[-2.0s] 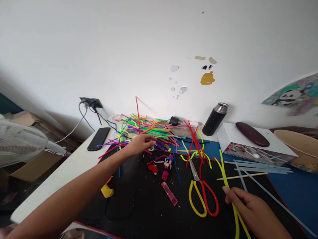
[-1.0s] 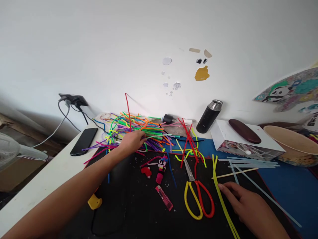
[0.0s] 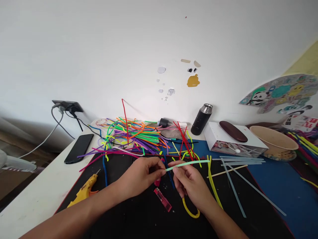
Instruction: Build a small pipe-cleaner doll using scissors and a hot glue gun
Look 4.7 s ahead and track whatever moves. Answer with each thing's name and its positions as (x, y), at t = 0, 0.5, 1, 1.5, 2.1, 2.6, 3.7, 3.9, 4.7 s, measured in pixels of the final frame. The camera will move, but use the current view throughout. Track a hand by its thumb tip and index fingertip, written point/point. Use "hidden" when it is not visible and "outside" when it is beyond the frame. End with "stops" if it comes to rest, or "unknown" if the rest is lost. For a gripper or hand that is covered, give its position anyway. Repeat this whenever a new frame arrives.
pale green pipe cleaner: (185, 163) (178, 155) (177, 153) (168, 160) (161, 141) (165, 129) stops
bent red pipe cleaner: (126, 118) (126, 118) (126, 118) (126, 118) (126, 118) (126, 118) (126, 118) (137, 124) (143, 127)
left hand: (166, 172)/(164, 176) (152, 156)/(149, 156) (144, 146)/(141, 149) (132, 158)/(129, 161) (136, 126)/(133, 129) (133, 117)/(133, 113) (116, 131)/(117, 133) (117, 135)/(119, 137) (131, 144)/(135, 143)
right hand: (173, 165)/(168, 168) (189, 150)/(184, 154) (191, 148)/(183, 152) (181, 153)/(180, 165) (172, 134)/(176, 153) (167, 141)/(164, 146) (142, 170)/(139, 180) (141, 173)/(138, 182) (139, 180)/(137, 189)

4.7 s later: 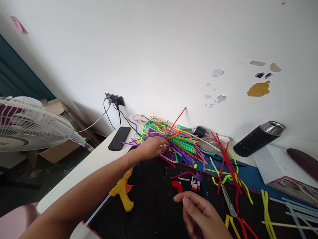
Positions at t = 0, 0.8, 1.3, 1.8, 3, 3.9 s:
left hand: (166, 147)/(169, 147) (145, 132)/(143, 133) (150, 133)/(149, 130) (143, 138)/(143, 138) (141, 148)/(136, 151) (144, 141)/(141, 139)
right hand: (182, 196)/(172, 201) (179, 204)/(169, 211) (178, 209)/(167, 214) (176, 214)/(164, 219) (171, 216)/(160, 221) (173, 229)/(161, 234)

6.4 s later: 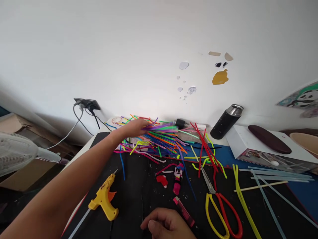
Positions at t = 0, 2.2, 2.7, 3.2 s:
bunch of multicolored pipe cleaners: (152, 133) (157, 128) (157, 135) (154, 135)
left hand: (147, 132)/(151, 128) (149, 132)/(152, 129) (151, 126)/(152, 125) (154, 140)/(157, 133)

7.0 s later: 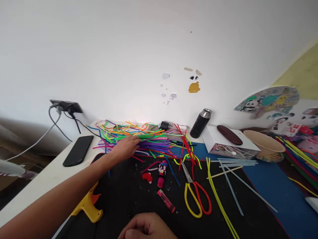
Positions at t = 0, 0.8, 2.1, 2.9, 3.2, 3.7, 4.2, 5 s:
pair of yellow pipe cleaners: (216, 195) (216, 195) (197, 195) (180, 186) (178, 181) (179, 164) (189, 196) (179, 194)
left hand: (138, 144)/(142, 142) (140, 147)/(140, 137) (218, 179)/(209, 181) (196, 165)/(186, 169) (190, 155)/(182, 158) (191, 151)/(182, 150) (197, 164)/(186, 167) (186, 161)/(178, 166)
right hand: (122, 233)/outside (170, 201)/(165, 208) (203, 188)/(204, 196) (186, 190)/(187, 210) (188, 188)/(185, 209) (270, 186)/(251, 197) (212, 184)/(196, 192) (181, 187)/(178, 204)

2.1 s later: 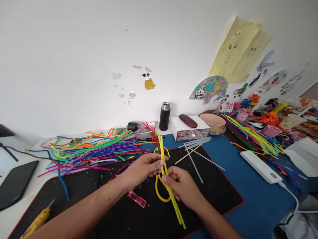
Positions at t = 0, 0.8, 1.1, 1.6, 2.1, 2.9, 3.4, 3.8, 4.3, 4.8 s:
pair of yellow pipe cleaners: (167, 182) (152, 179) (150, 175) (145, 159) (156, 185) (148, 186) (151, 183) (147, 182) (150, 187) (148, 186)
left hand: (168, 162)/(167, 166) (150, 155)/(146, 162) (142, 148)/(140, 153) (138, 144)/(136, 146) (148, 155)/(142, 161) (141, 156)/(138, 162) (144, 161)/(145, 166) (144, 161)/(146, 169) (149, 169)/(154, 176) (147, 170)/(151, 178)
right hand: (161, 174)/(166, 180) (148, 182)/(153, 200) (149, 180)/(151, 199) (209, 153)/(200, 166) (167, 168)/(159, 180) (140, 181)/(143, 199) (142, 178)/(143, 196) (143, 180)/(139, 196) (145, 181)/(138, 200) (143, 182)/(138, 203)

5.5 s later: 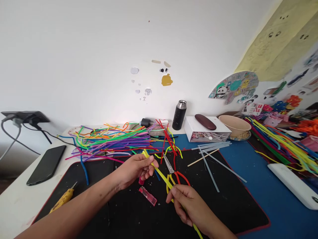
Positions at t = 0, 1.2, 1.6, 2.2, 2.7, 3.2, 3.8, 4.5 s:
pair of yellow pipe cleaners: (170, 187) (184, 179) (190, 179) (203, 177) (197, 182) stops
left hand: (157, 156)/(158, 167) (166, 141)/(165, 147) (156, 130)/(159, 133) (165, 162)/(165, 166) (163, 172)/(165, 177) (160, 181)/(156, 190) (161, 191)/(158, 204) (160, 196)/(157, 209)
right hand: (170, 185)/(167, 201) (188, 186)/(183, 201) (195, 184)/(190, 198) (201, 175)/(195, 180) (204, 182)/(200, 183) (196, 176)/(193, 182) (189, 171)/(194, 173) (194, 168)/(195, 172)

